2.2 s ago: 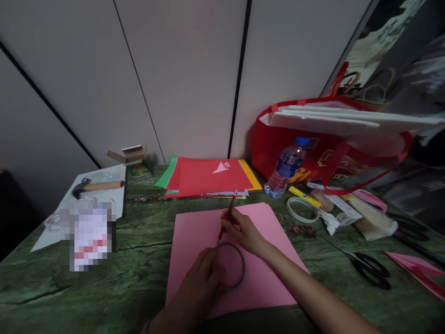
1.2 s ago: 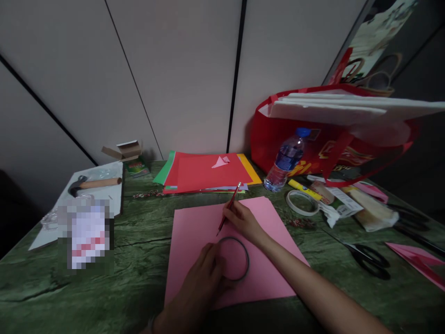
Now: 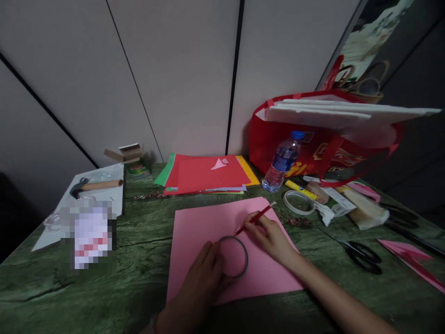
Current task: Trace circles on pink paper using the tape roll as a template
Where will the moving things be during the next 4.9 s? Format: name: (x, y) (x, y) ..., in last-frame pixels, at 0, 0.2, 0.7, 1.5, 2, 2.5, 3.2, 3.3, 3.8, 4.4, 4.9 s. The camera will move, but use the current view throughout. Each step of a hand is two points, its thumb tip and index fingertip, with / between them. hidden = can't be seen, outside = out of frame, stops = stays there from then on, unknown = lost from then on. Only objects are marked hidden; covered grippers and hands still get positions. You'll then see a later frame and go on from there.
red pencil: (254, 219) (269, 233) (291, 282) (281, 319) (290, 299) (288, 262) (285, 320) (280, 325) (251, 258) (227, 203) (193, 255)
left hand: (229, 277)/(224, 259) (228, 275)/(227, 261) (225, 273)/(227, 263) (224, 267)/(226, 269) (219, 269)/(229, 264) (220, 268)/(232, 255) (222, 258)/(238, 257) (224, 258)/(238, 258) (228, 261)/(238, 257) (233, 259)/(232, 250) (232, 264)/(232, 252)
right hand: (246, 224)/(245, 227) (257, 235)/(254, 238) (271, 272)/(268, 273) (261, 307)/(255, 311) (270, 295)/(265, 294) (271, 262)/(268, 261) (271, 316)/(258, 312) (269, 322)/(252, 315) (234, 317)/(221, 311) (221, 214)/(221, 208) (199, 269)/(194, 268)

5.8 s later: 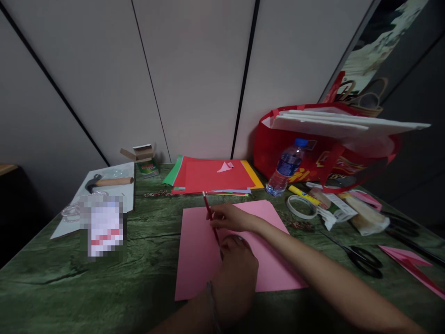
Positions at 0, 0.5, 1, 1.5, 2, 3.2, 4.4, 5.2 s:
thin tape roll: (238, 248) (238, 246) (221, 260) (199, 262) (208, 264) stops
red pencil: (212, 224) (242, 207) (248, 208) (248, 208) (248, 210) (226, 208) (213, 215) (251, 243)
left hand: (238, 257)/(238, 244) (236, 270)/(242, 253) (207, 270)/(215, 268) (177, 266)/(184, 247) (186, 276)/(192, 262) (206, 272)/(217, 257) (206, 279)/(220, 257) (215, 270)/(219, 250)
right hand: (211, 226)/(209, 223) (236, 207)/(240, 211) (244, 205)/(244, 210) (245, 205)/(246, 209) (244, 206)/(244, 208) (221, 210)/(221, 210) (209, 217)/(209, 218) (239, 245)/(238, 248)

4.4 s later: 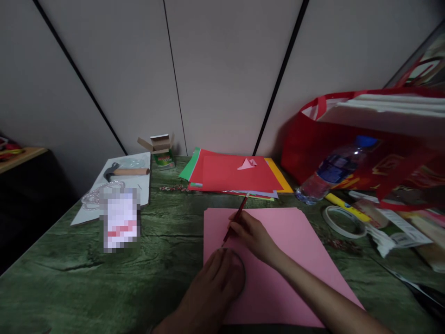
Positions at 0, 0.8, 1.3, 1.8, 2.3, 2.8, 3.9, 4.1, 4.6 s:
red pencil: (235, 220) (284, 262) (300, 322) (304, 323) outside outside (324, 292) (266, 218) (183, 251)
left hand: (224, 290)/(241, 269) (235, 283)/(240, 260) (235, 282)/(242, 265) (230, 287)/(243, 268) (229, 277)/(236, 266) (230, 277)/(234, 266) (235, 275)/(234, 269) (233, 276)/(235, 270) unknown
right hand: (231, 222)/(230, 222) (270, 263)/(265, 264) (274, 307)/(265, 305) (280, 308)/(268, 301) outside/(265, 328) outside (298, 288)/(290, 293) (256, 224)/(253, 220) (192, 274)/(187, 273)

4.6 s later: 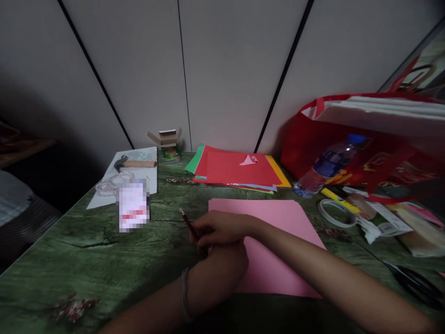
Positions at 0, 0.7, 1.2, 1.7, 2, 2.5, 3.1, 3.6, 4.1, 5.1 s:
thin tape roll: hidden hidden hidden (233, 253) (231, 251) (196, 210) (196, 212) (195, 212) (194, 212) (191, 209)
red pencil: (192, 229) (199, 216) (244, 203) (312, 289) (302, 286) (302, 285) (301, 287) (303, 290) (304, 298) (260, 240)
right hand: (200, 248)/(195, 246) (202, 228)/(201, 226) (242, 206)/(244, 209) (293, 291)/(282, 266) (287, 291)/(275, 267) (288, 287)/(275, 268) (287, 289)/(276, 271) (286, 287)/(276, 276) (286, 291)/(274, 285) (251, 226)/(249, 222)

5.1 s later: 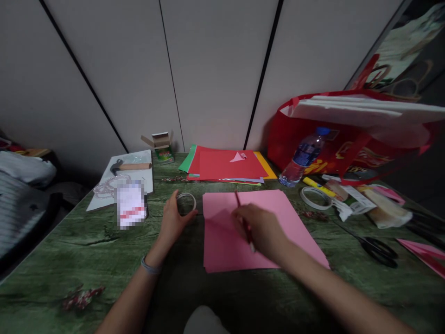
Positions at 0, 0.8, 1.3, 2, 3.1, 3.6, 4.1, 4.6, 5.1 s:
thin tape roll: (186, 204) (184, 205) (186, 208) (213, 219) (219, 219) stops
red pencil: (245, 222) (196, 190) (217, 172) (240, 192) (240, 210) (241, 211) (242, 211) (242, 211) (252, 184)
pink paper sheet: (254, 229) (223, 174) (232, 171) (230, 168) stops
stack of pink paper: (257, 238) (257, 238) (257, 238) (252, 233) (263, 246) stops
left hand: (195, 209)/(179, 190) (192, 210)/(179, 193) (193, 213)/(181, 193) (218, 232)/(209, 201) (219, 235)/(196, 199) (219, 231)/(190, 197) (220, 234)/(192, 198) (219, 234)/(197, 200) (219, 227)/(227, 216)
right hand: (236, 211)/(235, 209) (195, 194)/(193, 194) (217, 173)/(215, 173) (234, 194)/(231, 195) (231, 212)/(229, 210) (233, 212)/(229, 211) (233, 211)/(229, 211) (233, 210)/(229, 210) (242, 184)/(236, 187)

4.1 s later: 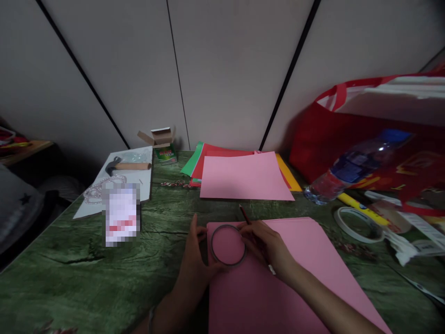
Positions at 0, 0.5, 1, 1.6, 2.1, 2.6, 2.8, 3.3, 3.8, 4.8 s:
red pencil: (257, 239) (257, 239) (274, 205) (233, 203) (235, 200) (264, 215) (280, 231) (291, 288) (259, 319) (309, 251)
left hand: (226, 265)/(193, 214) (225, 264)/(200, 217) (226, 258)/(237, 244) (228, 259)/(241, 245) (233, 259)/(240, 249) (227, 255)/(237, 235) (228, 249)/(237, 236) (229, 246)/(235, 237) unknown
right hand: (245, 236)/(240, 237) (245, 236)/(239, 235) (260, 205)/(250, 205) (225, 201)/(225, 210) (226, 201)/(230, 211) (256, 213)/(251, 224) (268, 230)/(259, 239) (271, 277)/(262, 271) (256, 319)/(232, 299) (291, 249)/(283, 251)

